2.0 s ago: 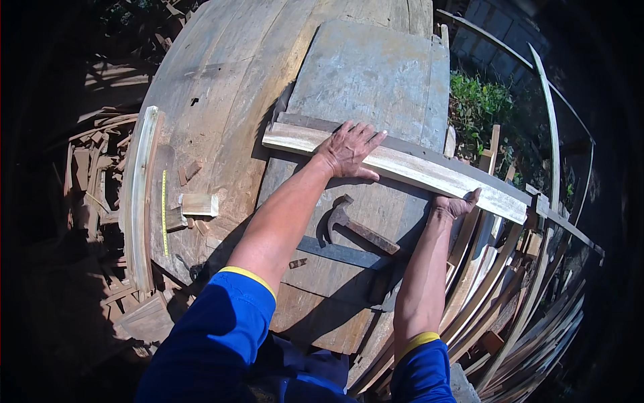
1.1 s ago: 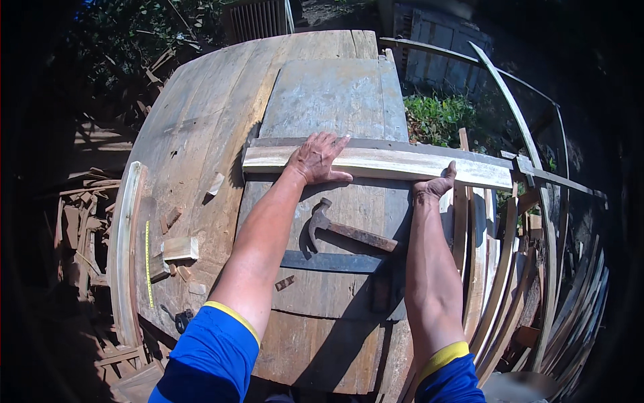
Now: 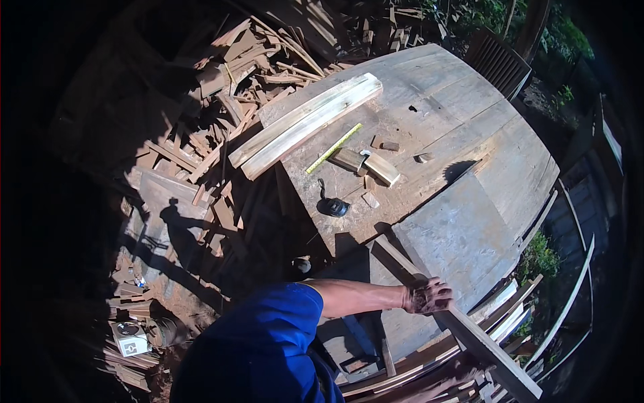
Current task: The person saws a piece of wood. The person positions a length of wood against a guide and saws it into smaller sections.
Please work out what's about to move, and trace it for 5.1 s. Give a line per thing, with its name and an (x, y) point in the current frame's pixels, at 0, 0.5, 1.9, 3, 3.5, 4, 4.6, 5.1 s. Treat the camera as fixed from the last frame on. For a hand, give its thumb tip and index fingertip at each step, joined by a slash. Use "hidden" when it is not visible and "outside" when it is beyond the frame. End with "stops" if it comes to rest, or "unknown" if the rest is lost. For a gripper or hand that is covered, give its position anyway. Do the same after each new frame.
pale wooden plank: (455, 317) (464, 204) (421, 301) (433, 278) (448, 269) (451, 267) (459, 262) (466, 256)
grey sliding saw board with metal guide bar: (433, 267) (433, 267) (433, 267) (420, 265) (437, 253) (443, 251) (448, 246) (447, 246)
left hand: (432, 314)/(451, 302) (406, 304)/(420, 289) (381, 269)/(410, 249) (409, 266)/(435, 240) (430, 256)/(453, 229) (435, 254)/(457, 228) (444, 249)/(464, 222) (446, 244)/(466, 218)
right hand: (486, 326)/(483, 319) (450, 283)/(482, 264) (413, 301)/(428, 289) (468, 347)/(472, 330) (485, 334)/(487, 319) (488, 329)/(492, 315) (496, 325)/(496, 310) (500, 317)/(500, 303)

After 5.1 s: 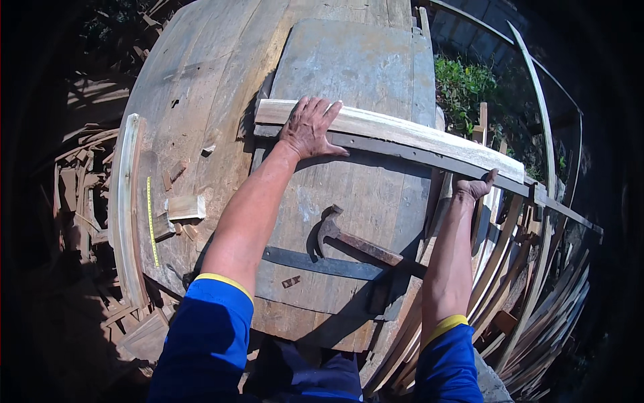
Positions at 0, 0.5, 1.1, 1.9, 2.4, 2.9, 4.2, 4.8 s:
pale wooden plank: (394, 132) (374, 220) (361, 216) (86, 243) (117, 242) (102, 232) stops
grey sliding saw board with metal guide bar: (347, 161) (340, 220) (341, 232) stops
left hand: (347, 155)/(340, 102) (333, 241)/(326, 190) (336, 228)/(326, 181) (124, 266)/(113, 267) (136, 250)/(130, 244) (193, 277)/(202, 275) (216, 282)/(224, 279) (217, 364)/(222, 354)
right hand: (499, 167)/(485, 147) (482, 248)/(471, 226) (435, 202)/(443, 215) (202, 286)/(193, 276) (163, 272)/(154, 266) (158, 253)/(156, 237) (162, 254)/(160, 248) (177, 343)/(186, 348)

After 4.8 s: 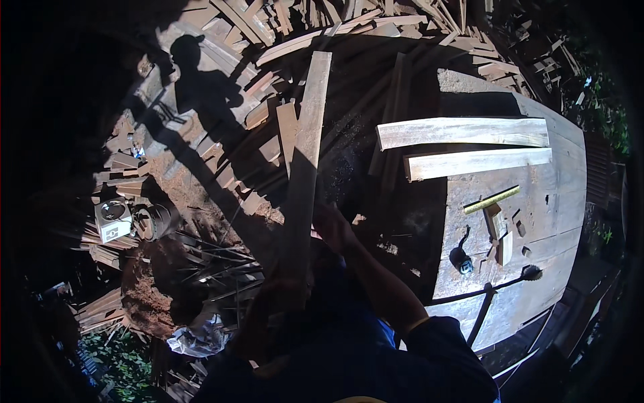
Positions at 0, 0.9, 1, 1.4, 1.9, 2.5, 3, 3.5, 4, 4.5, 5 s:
pale wooden plank: (305, 171) (499, 264) (507, 297) (465, 360) (459, 351) (458, 346) (459, 350) stops
left hand: (299, 252)/(300, 243) (523, 257)/(530, 222) (535, 277)/(535, 250) (485, 339)/(480, 315) (471, 287)/(506, 288) (483, 282)/(492, 269) (471, 316)/(489, 317) (462, 322)/(486, 324) (461, 322)/(485, 325) (456, 338)/(481, 338) (459, 334)/(483, 338)
right hand: (333, 207)/(310, 209) (467, 321)/(498, 285) (478, 333)/(519, 316) (457, 361)/(476, 363) (458, 359)/(467, 355) (454, 356)/(463, 351) (457, 353)/(466, 348) (462, 352)/(467, 350) (462, 354)/(466, 353) (443, 387)/(447, 374) (454, 378)/(463, 368)

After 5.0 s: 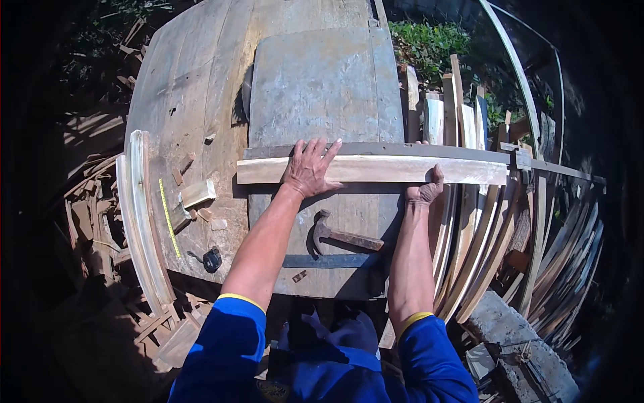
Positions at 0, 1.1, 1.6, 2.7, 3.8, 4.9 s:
pale wooden plank: (374, 169) (382, 146) (380, 141) (383, 136) hidden (381, 162)
grey sliding saw board with metal guide bar: (324, 156) (326, 138) (328, 140) (330, 146) (317, 194) (317, 194)
left hand: (339, 185)/(338, 140) (344, 165)/(339, 122) (344, 159)/(340, 117) (345, 155)/(339, 114) unknown
right hand: (437, 166)/(428, 144) (442, 141)/(433, 122) (444, 137)/(437, 118) (448, 130)/(441, 120) unknown

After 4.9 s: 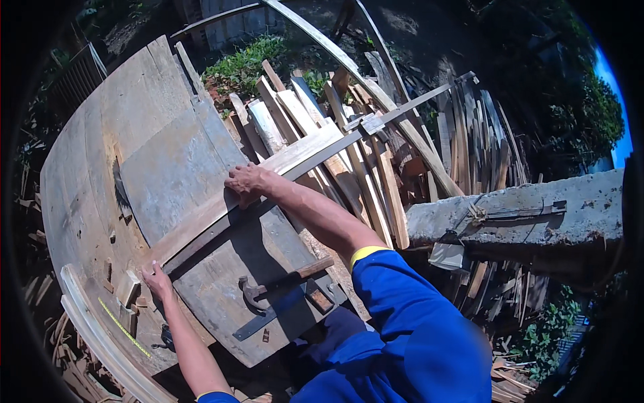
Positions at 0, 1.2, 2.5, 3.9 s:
pale wooden plank: (241, 191) (226, 200) (203, 157) (200, 150)
grey sliding saw board with metal guide bar: (221, 227) (224, 237) (211, 212) (210, 206)
left hand: (153, 260)/(142, 266) (225, 246)/(196, 214) (202, 207)/(177, 175) (198, 195)/(176, 168)
right hand: (245, 206)/(233, 187) (310, 159)/(285, 152) (285, 123)/(269, 121) (276, 116)/(265, 116)

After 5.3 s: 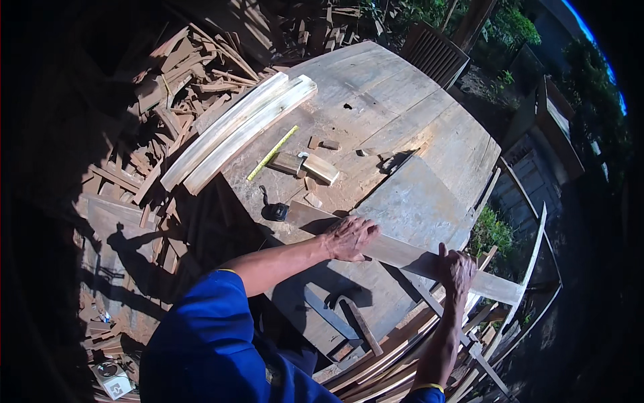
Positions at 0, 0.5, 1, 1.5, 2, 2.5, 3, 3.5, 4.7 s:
pale wooden plank: (404, 256) (275, 137) (250, 137) (237, 132) (219, 146) stops
pale wooden plank: hidden hidden hidden hidden (225, 184) (246, 203) (188, 197) (123, 192) (384, 337)
left hand: (361, 260)/(372, 232) (243, 211)/(230, 190) (231, 153)/(220, 140) (251, 138)/(249, 131) (207, 219)/(212, 229) (262, 231)/(265, 242) (178, 228)/(190, 225) (135, 270)/(137, 269) (228, 200)/(248, 203)
right hand: (441, 247)/(449, 263) (250, 185)/(281, 171) (255, 159)/(267, 157) (261, 145)/(263, 151) unknown

